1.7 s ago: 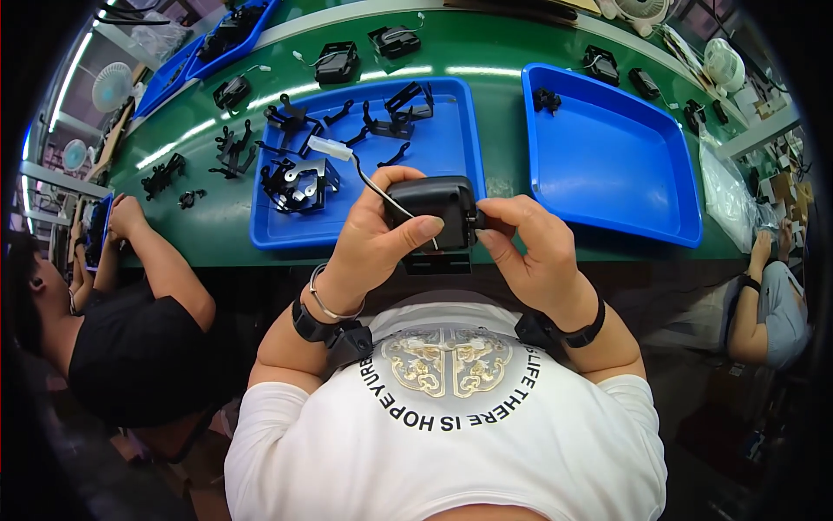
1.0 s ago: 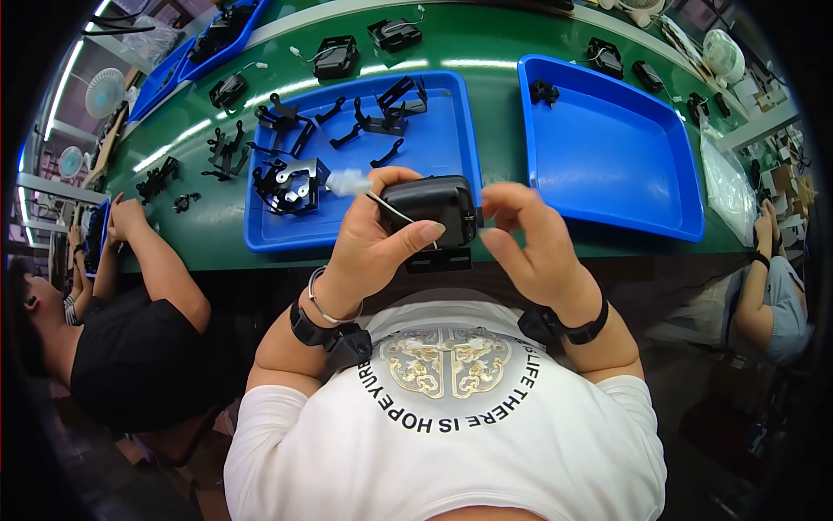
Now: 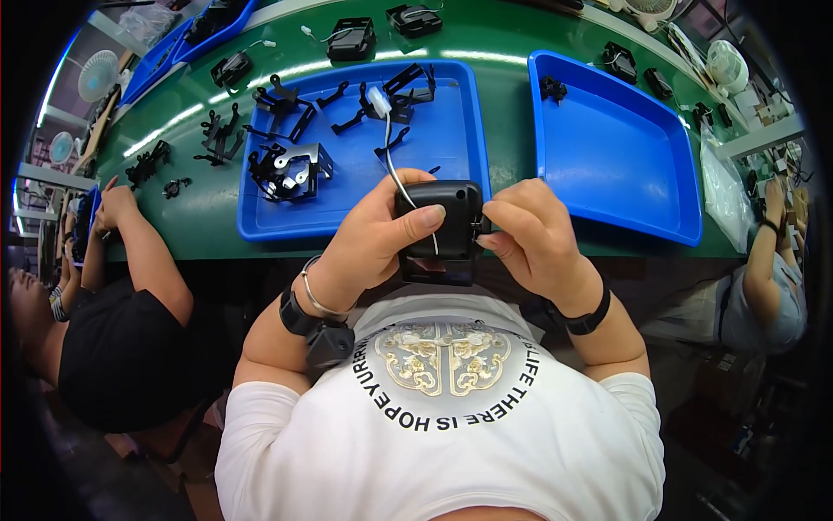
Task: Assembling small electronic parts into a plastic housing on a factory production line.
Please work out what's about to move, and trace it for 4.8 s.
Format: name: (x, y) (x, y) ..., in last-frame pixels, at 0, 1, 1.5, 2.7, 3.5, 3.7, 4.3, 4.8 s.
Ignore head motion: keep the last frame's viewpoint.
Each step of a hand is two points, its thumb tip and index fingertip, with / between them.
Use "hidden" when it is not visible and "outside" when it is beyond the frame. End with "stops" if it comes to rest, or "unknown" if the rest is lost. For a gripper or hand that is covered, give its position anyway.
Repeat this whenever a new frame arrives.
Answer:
black plastic housing with cable and bracket: (437, 221) (441, 220) (435, 214) (433, 202) (443, 222) stops
left hand: (441, 213)/(434, 183) (454, 227)/(434, 181) (450, 221)/(425, 176) (456, 221)/(420, 169) (458, 240)/(430, 182) (457, 239)/(434, 184) (457, 227)/(439, 183) (454, 226)/(436, 185)

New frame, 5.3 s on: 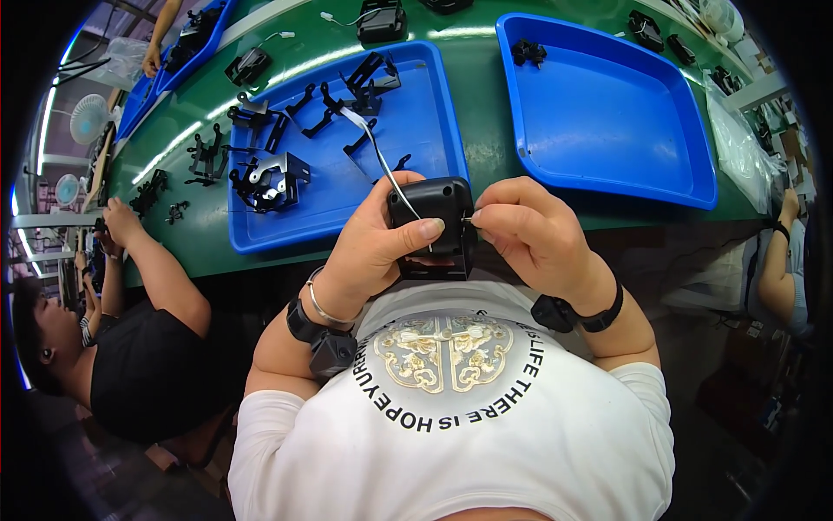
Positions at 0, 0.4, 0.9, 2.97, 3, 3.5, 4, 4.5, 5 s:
black plastic housing with cable and bracket: (429, 221) (429, 221) (431, 222) (416, 204) (415, 204) (430, 211) (438, 226) (426, 219) (425, 219)
black thumb screw: (475, 219) (476, 219) (477, 220) (465, 203) (464, 203) (481, 208) (481, 219) (472, 215) (472, 215)
left hand: (439, 221)/(425, 181) (443, 227)/(425, 181) (448, 227)/(427, 183) (445, 233)/(403, 171) (442, 229)/(403, 170) (454, 247)/(410, 174) (443, 224)/(436, 188) (440, 223)/(419, 180) (438, 225)/(418, 180)
right hand: (485, 229)/(481, 216) (485, 231)/(486, 211) (485, 225)/(487, 211) (484, 194)/(474, 201) (484, 197)/(476, 200) (478, 205)/(485, 221) (481, 218)/(494, 208) (481, 222)/(483, 201) (475, 220)/(484, 208)

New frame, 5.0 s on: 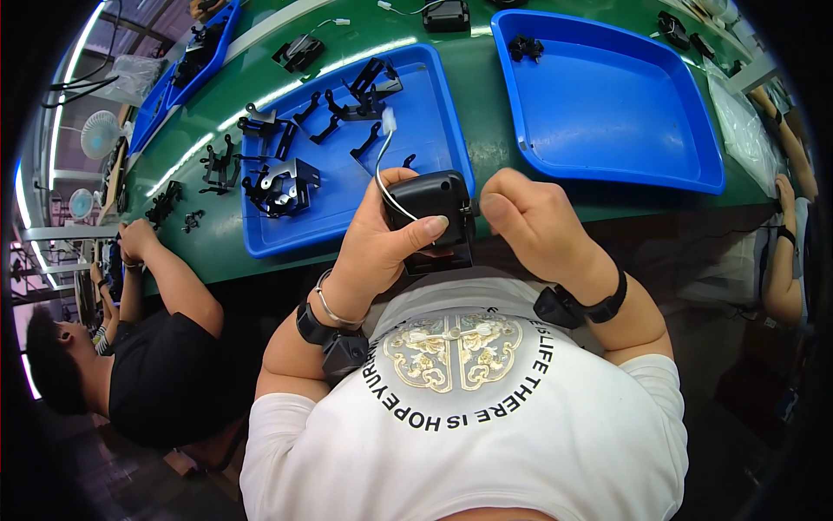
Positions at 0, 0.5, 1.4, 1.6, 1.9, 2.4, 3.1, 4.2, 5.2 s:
black plastic housing with cable and bracket: (428, 215) (428, 218) (436, 228) (436, 230) (439, 229) (439, 228) (433, 218) (425, 208) (414, 212)
black thumb screw: (474, 210) (473, 215) (485, 233) (485, 231) (485, 230) (485, 229) (478, 217) (471, 206) (461, 210)
left hand: (440, 220)/(420, 178) (440, 225)/(421, 179) (452, 244)/(428, 182) (456, 245)/(429, 183) (459, 246)/(432, 184) (463, 248)/(434, 187) (454, 231)/(422, 176) (448, 224)/(415, 174) (438, 230)/(398, 180)
right hand: (477, 214)/(486, 203) (478, 225)/(478, 204) (487, 241)/(492, 220) (489, 243)/(492, 219) (488, 240)/(496, 221) (486, 229)/(497, 229) (481, 217)/(486, 214) (474, 208)/(477, 201) (459, 200)/(456, 208)

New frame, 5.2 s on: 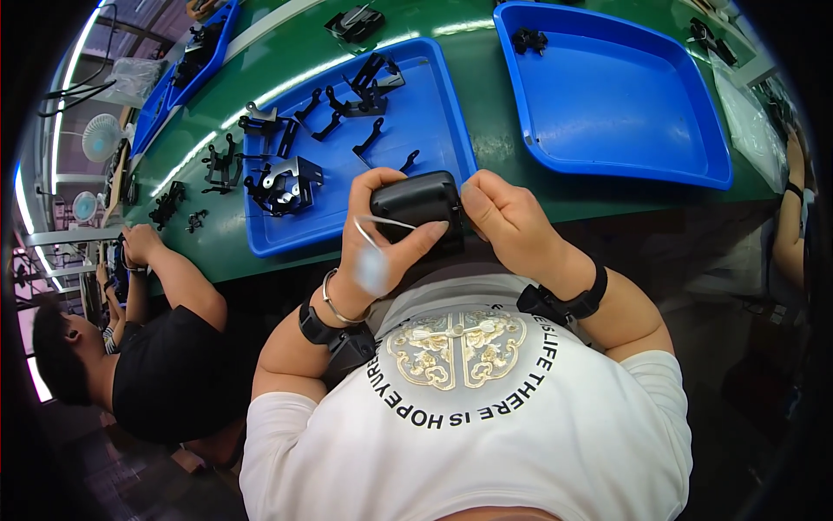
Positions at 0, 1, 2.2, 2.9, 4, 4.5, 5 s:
black plastic housing with cable and bracket: (416, 210) (438, 261) (442, 260) (446, 264) (419, 224) (421, 230) (426, 214)
black thumb screw: (465, 207) (469, 226) (467, 211) (468, 221) (460, 204) (467, 214) (469, 195)
left hand: (442, 227)/(400, 177) (446, 313)/(439, 213) (443, 305)/(448, 228) (442, 293)/(453, 229) (382, 213)/(428, 169) (436, 236)/(429, 189) (449, 229)/(434, 180)
right hand: (462, 197)/(460, 205) (491, 246)/(479, 238) (482, 219)/(465, 197) (478, 228)/(466, 214) (469, 213)/(465, 192) (469, 222)/(471, 202) (467, 198)/(482, 201)

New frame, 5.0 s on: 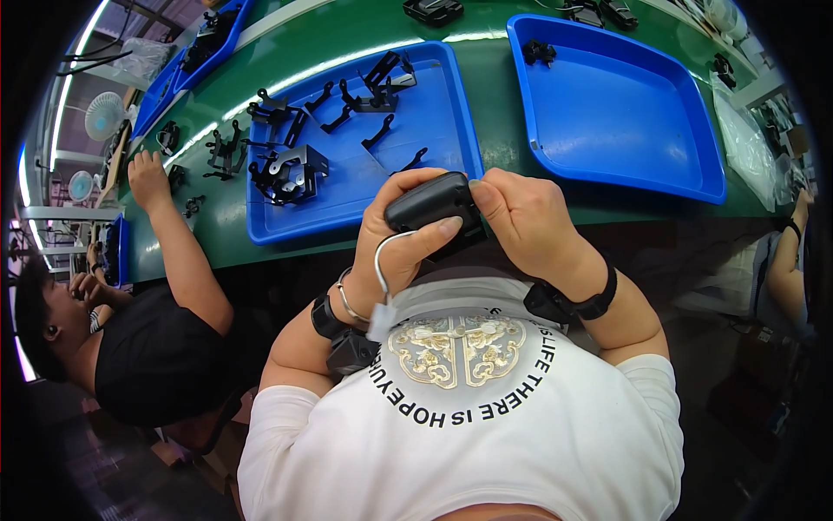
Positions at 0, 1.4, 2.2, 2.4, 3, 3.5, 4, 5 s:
black plastic housing with cable and bracket: (431, 210) hidden (384, 175) (370, 186) (358, 196) (352, 212) (359, 194) (404, 187)
black thumb screw: (474, 194) (450, 168) hidden hidden hidden hidden hidden hidden
right hand: (473, 197)/(486, 201) (451, 165)/(464, 159) (451, 146)/(457, 143) (424, 228)/(433, 195) (396, 264)/(399, 235) (386, 291)/(389, 271) (394, 267)/(401, 246) (571, 74)/(567, 64)

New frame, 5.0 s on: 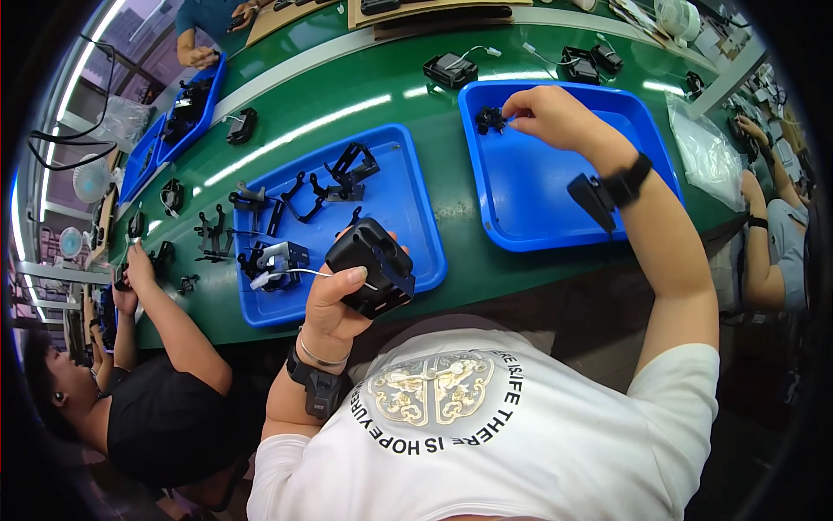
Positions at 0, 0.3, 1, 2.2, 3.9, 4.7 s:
black plastic housing with cable and bracket: (371, 264) (370, 279) (373, 297) (389, 296) (384, 277) (373, 270)
black thumb screw: hidden hidden (430, 293) (423, 292) (423, 267) (408, 255)
left hand: (359, 273)/(375, 230) (365, 289)/(374, 239) (366, 317)/(373, 253) (383, 291)/(391, 257) (386, 274)/(376, 246) (378, 274)/(363, 241)
right hand: (511, 125)/(507, 116) (499, 135)/(501, 125) (442, 306)/(425, 286) (425, 310)/(427, 281) (425, 266)/(430, 249) (408, 257)/(413, 247)

